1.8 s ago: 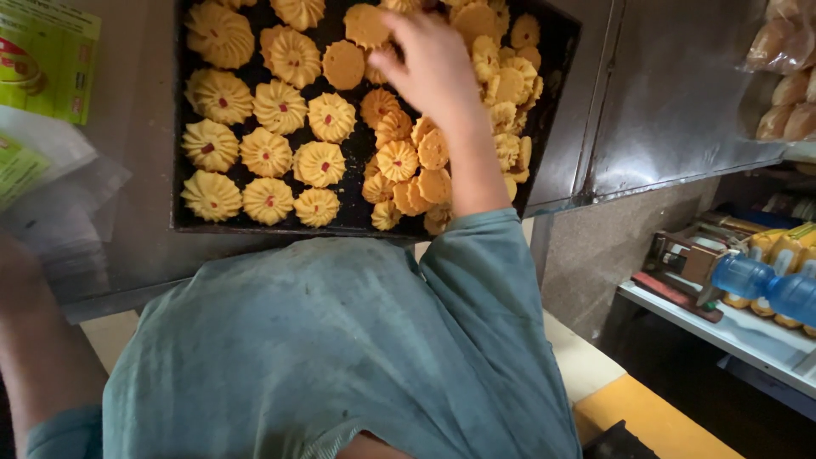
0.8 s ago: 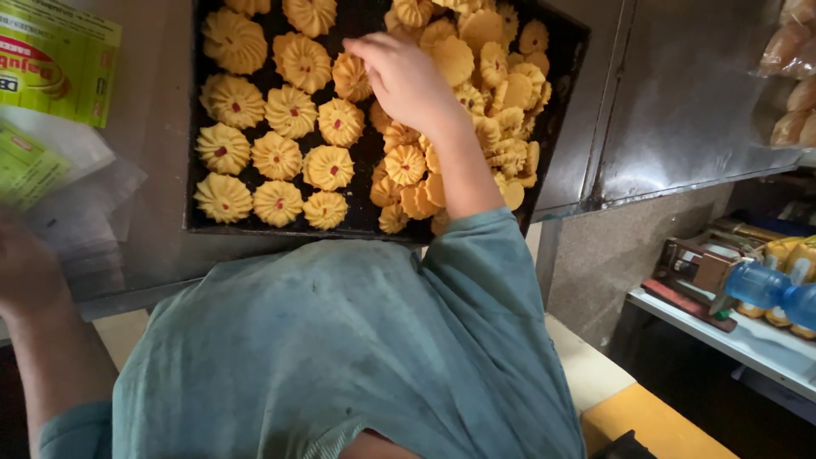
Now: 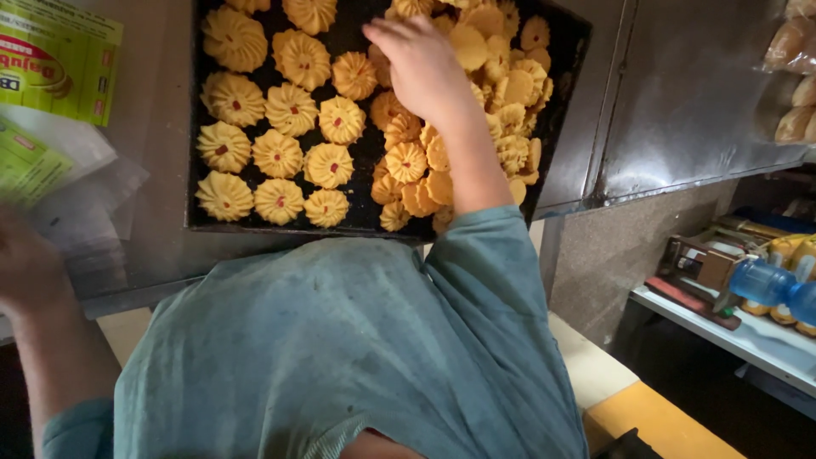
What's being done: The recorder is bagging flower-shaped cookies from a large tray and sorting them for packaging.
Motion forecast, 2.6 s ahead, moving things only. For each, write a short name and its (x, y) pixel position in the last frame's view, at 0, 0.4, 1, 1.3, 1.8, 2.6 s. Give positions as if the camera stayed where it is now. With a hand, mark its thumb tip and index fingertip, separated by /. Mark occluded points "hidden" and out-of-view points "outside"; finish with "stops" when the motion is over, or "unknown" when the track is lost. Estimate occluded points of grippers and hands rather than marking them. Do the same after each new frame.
flower-shaped cookie: hidden hidden (384, 39) (360, 12) (381, 55) (351, 20)
left hand: (5, 208)/(33, 197) outside/(26, 190) (1, 228)/(28, 222) outside/(28, 229) outside/(28, 222) outside/(15, 222)
right hand: (387, 55)/(362, 30) (403, 72)/(379, 39) (387, 50)/(397, 30) (367, 23)/(371, 1) (382, 58)/(389, 41) (371, 76)/(362, 61)

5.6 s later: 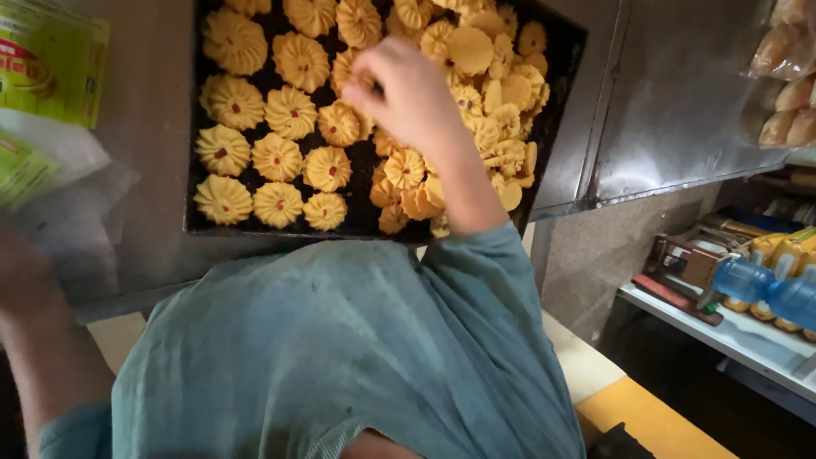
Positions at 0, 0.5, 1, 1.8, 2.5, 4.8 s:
clear plastic bag with green label: (48, 66) (48, 66) (48, 66) (48, 66) (48, 66) (74, 69)
stack of flower-shaped cookies: (348, 71) (348, 71) (348, 71) (379, 40) (383, 88) (359, 141)
flower-shaped cookie with jam center: (339, 124) (349, 122) (372, 20) hidden hidden hidden
right hand: (347, 82)/(358, 59) (348, 130)/(360, 99) (389, 17)/outside (372, 51)/outside (380, 102)/(378, 42) (381, 160)/(349, 97)

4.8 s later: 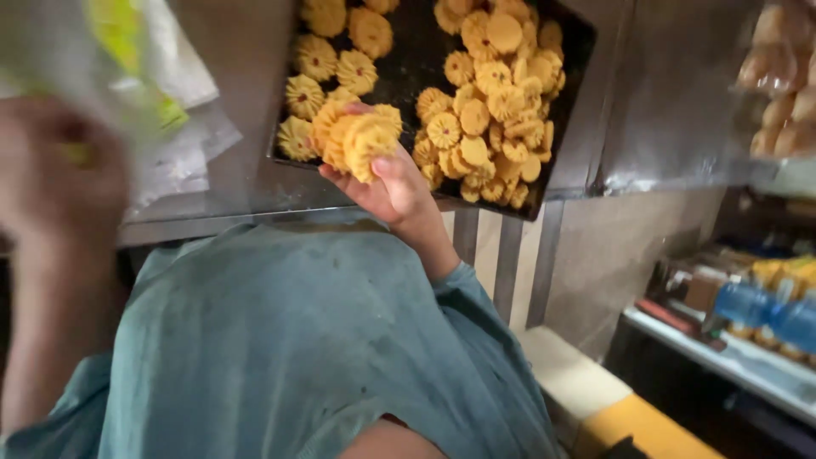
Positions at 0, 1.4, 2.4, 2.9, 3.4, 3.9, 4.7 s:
clear plastic bag with green label: (102, 64) (304, 112) (367, 106) (381, 153) (339, 159) (336, 160) (340, 166)
stack of flower-shaped cookies: (357, 140) (337, 177) (342, 105) (338, 123) (282, 198) (291, 204) (276, 191)
left hand: (124, 124)/(118, 128) (297, 185)/(305, 169) (366, 265)/(372, 228) (331, 172)/(360, 127) (267, 142)/(315, 141) (272, 131)/(304, 137) (250, 109)/(315, 117)
right hand: (373, 168)/(348, 115) (349, 185)/(312, 111) (322, 128)/(395, 87) (305, 173)/(356, 119) (291, 232)/(268, 146) (295, 238)/(279, 162) (297, 207)/(272, 160)

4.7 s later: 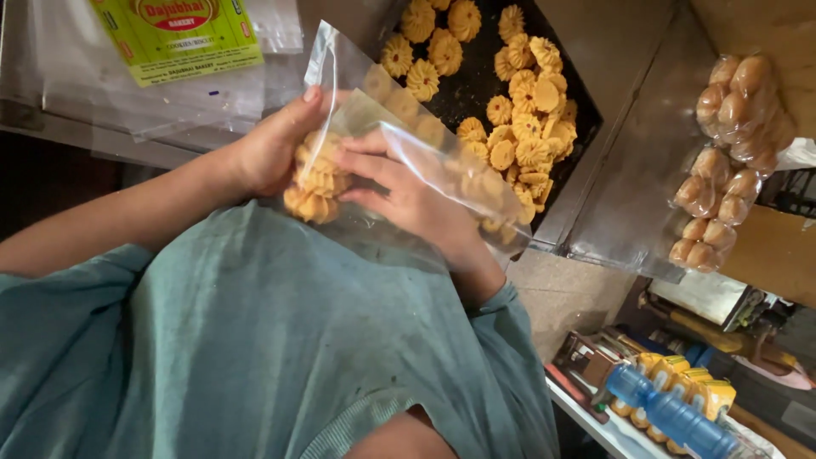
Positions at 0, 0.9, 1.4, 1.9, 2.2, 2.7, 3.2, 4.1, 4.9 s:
clear plastic bag with green label: (389, 166) (365, 170) (233, 125) (173, 127) (198, 135) (164, 115) stops
stack of flower-shaped cookies: (318, 179) (284, 182) (153, 113) (96, 98) (127, 105) (90, 97) (100, 98) (95, 103) (103, 106)
small stack of flower-shaped cookies: (430, 131) (430, 131) (430, 131) (385, 82) (375, 84) (386, 98) (370, 119) (397, 106) (389, 93)
left hand: (313, 89)/(370, 107) (283, 119)/(296, 107) (116, 56)/(183, 43) (2, 6)/(69, 16) (47, 11)/(114, 3) outside/(68, 3) (18, 8)/outside (7, 15)/outside (17, 18)/(89, 2)
right hand: (344, 203)/(334, 154) (309, 203)/(292, 158) (421, 126)/(420, 115) (391, 91)/(404, 60) (388, 92)/(399, 64) (406, 103)/(413, 75) (392, 122)/(384, 93) (391, 123)/(408, 89) (378, 106)/(402, 65)

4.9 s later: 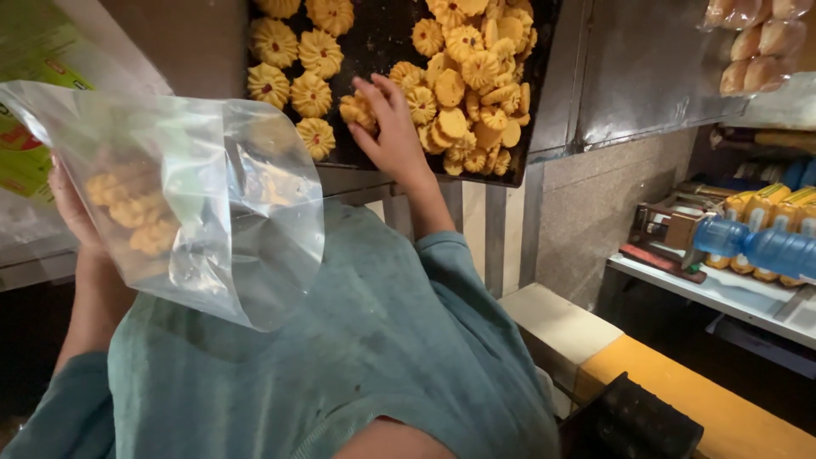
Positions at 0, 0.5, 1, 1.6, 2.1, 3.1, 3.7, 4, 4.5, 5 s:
clear plastic bag with green label: (185, 201) (180, 191) (258, 153) (339, 153) (345, 168) (349, 172) (339, 172) (325, 163) (321, 183) (321, 182)
stack of flower-shaped cookies: (134, 208) (127, 212) (220, 184) (275, 181) (287, 203) (290, 210) (297, 213) (305, 206) (298, 221) hidden
small stack of flower-shaped cookies: (360, 111) (365, 122) (367, 177) (319, 147) (292, 164) (277, 182) (258, 171) (238, 175) (227, 178) (218, 180)
left hand: (54, 166)/(103, 134) (46, 167)/(91, 115) (162, 124)/(211, 119) (251, 143)/(283, 119) (284, 173)/(304, 165) (258, 162)/(272, 132) (263, 162)/(267, 145) (253, 163)/(252, 146) (316, 153)/(306, 101) (354, 169)/(353, 156)
right hand: (350, 127)/(355, 81) (358, 138)/(392, 83) (390, 180)/(408, 128) (343, 168)/(353, 111) (316, 166)/(334, 138) (324, 189)/(322, 153) (314, 186)/(299, 157) (298, 179)/(276, 152) (299, 186)/(285, 165) (327, 188)/(306, 162)

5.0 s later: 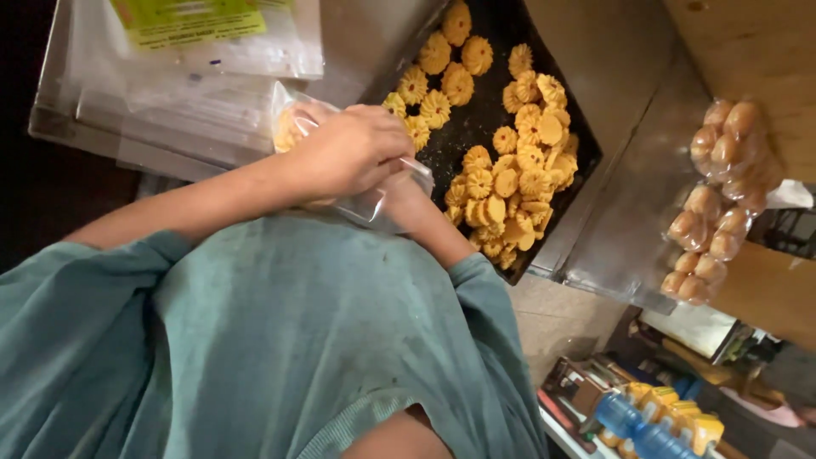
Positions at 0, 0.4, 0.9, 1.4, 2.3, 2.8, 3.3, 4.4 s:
clear plastic bag with green label: (347, 159) (348, 154) (344, 148) (339, 143) (394, 142) (402, 143) (393, 148) (380, 148)
flower-shaped cookie: hidden hidden hidden hidden (405, 112) (412, 114) (416, 120) (416, 87)
left hand: (401, 167)/(405, 155) (399, 171)/(404, 157) (404, 176)/(408, 163) (399, 187)/(408, 174) (367, 137)/(358, 125) (374, 127)/(360, 116) (358, 122)/(345, 120) (351, 117)/(333, 102)
right hand: (337, 164)/(326, 129) (346, 189)/(338, 154) (346, 190)/(338, 161) (346, 191)/(337, 168) (412, 115)/(425, 103) (412, 125)/(428, 106) (421, 123)/(425, 104) (410, 97)/(428, 81)

